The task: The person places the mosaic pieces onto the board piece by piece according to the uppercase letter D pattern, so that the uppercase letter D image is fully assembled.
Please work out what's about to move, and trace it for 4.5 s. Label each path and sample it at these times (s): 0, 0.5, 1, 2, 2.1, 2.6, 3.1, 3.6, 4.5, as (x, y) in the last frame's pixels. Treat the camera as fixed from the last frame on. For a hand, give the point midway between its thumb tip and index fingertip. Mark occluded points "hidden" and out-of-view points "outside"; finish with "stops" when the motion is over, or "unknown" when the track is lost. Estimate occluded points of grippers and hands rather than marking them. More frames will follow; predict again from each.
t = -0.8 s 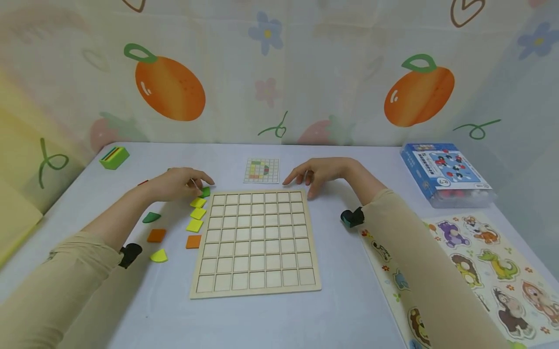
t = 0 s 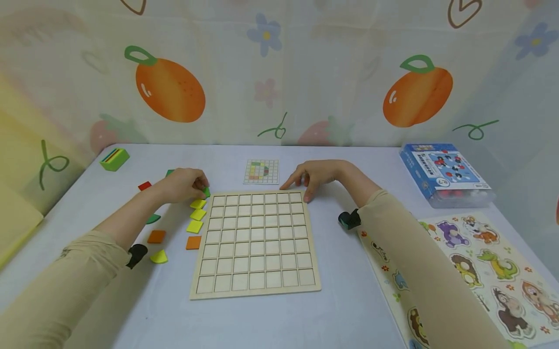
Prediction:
light green square tile: (205, 192) (205, 189) (220, 189) (231, 210) stops
left hand: (203, 193) (203, 191) (215, 188) (227, 208) (227, 208) (227, 209) (195, 193) (165, 190) (177, 194)

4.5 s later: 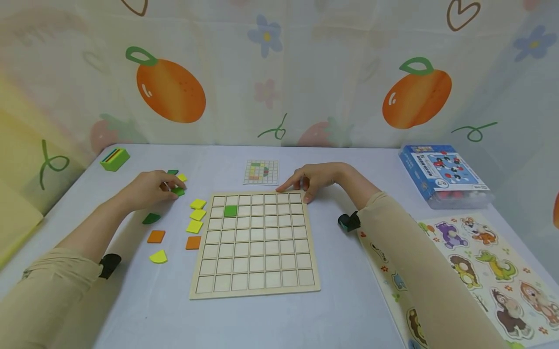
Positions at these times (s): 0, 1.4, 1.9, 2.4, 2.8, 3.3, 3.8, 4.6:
light green square tile: (178, 191) (228, 190) (244, 208) stops
left hand: (177, 194) (225, 189) (242, 205) (243, 207) (244, 208) (242, 207) (208, 192) (197, 202)

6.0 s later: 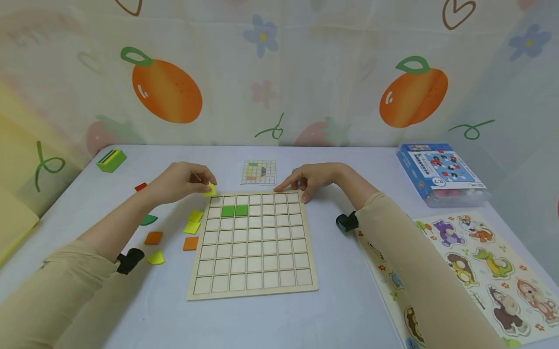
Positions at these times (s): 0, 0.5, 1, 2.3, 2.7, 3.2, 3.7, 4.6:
yellow square tile: (211, 191) (246, 200) (254, 204) (255, 210) stops
left hand: (208, 188) (243, 197) (252, 201) (234, 195) (183, 168) (167, 171) (165, 176) (175, 167)

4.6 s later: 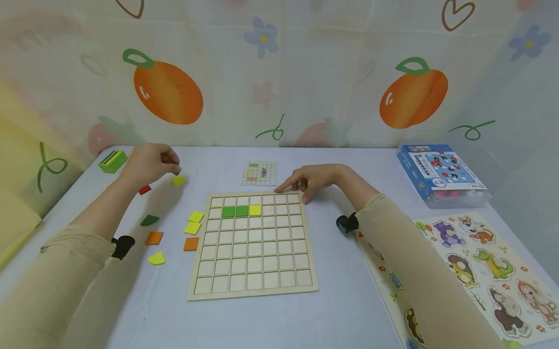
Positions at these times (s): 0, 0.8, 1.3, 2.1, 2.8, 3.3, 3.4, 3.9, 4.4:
dark green quarter-circle tile: (176, 170) (257, 203) (269, 221) stops
left hand: (176, 168) (253, 202) (265, 219) (265, 223) (246, 202) (183, 172) (170, 170) (137, 184) (141, 188)

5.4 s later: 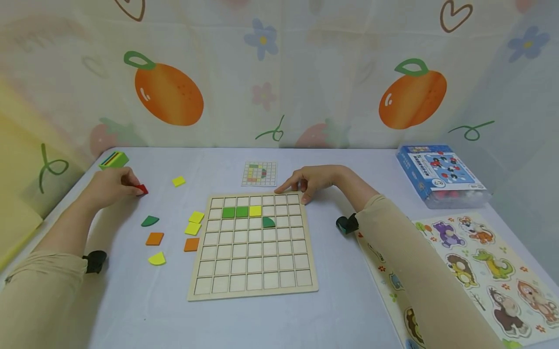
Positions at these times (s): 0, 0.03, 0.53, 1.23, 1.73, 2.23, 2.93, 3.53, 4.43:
red square tile: (141, 189) (142, 188) (189, 178) (261, 220) (270, 233) stops
left hand: (137, 189) (138, 188) (186, 178) (257, 217) (266, 232) (267, 233) (240, 211) (166, 194) (151, 222)

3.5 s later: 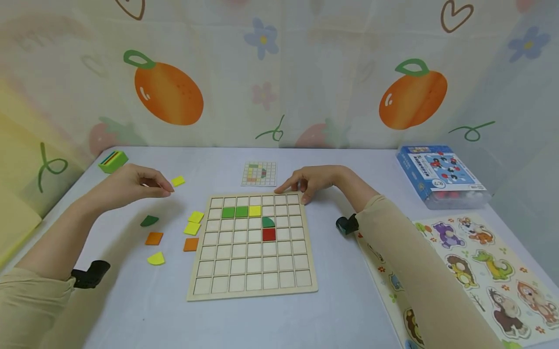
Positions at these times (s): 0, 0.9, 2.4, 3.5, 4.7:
dark green quarter-circle tile: (149, 221) (151, 220) (175, 205) (266, 242) (269, 247)
left hand: (166, 194) (150, 222) (173, 208) (260, 242) (261, 247)

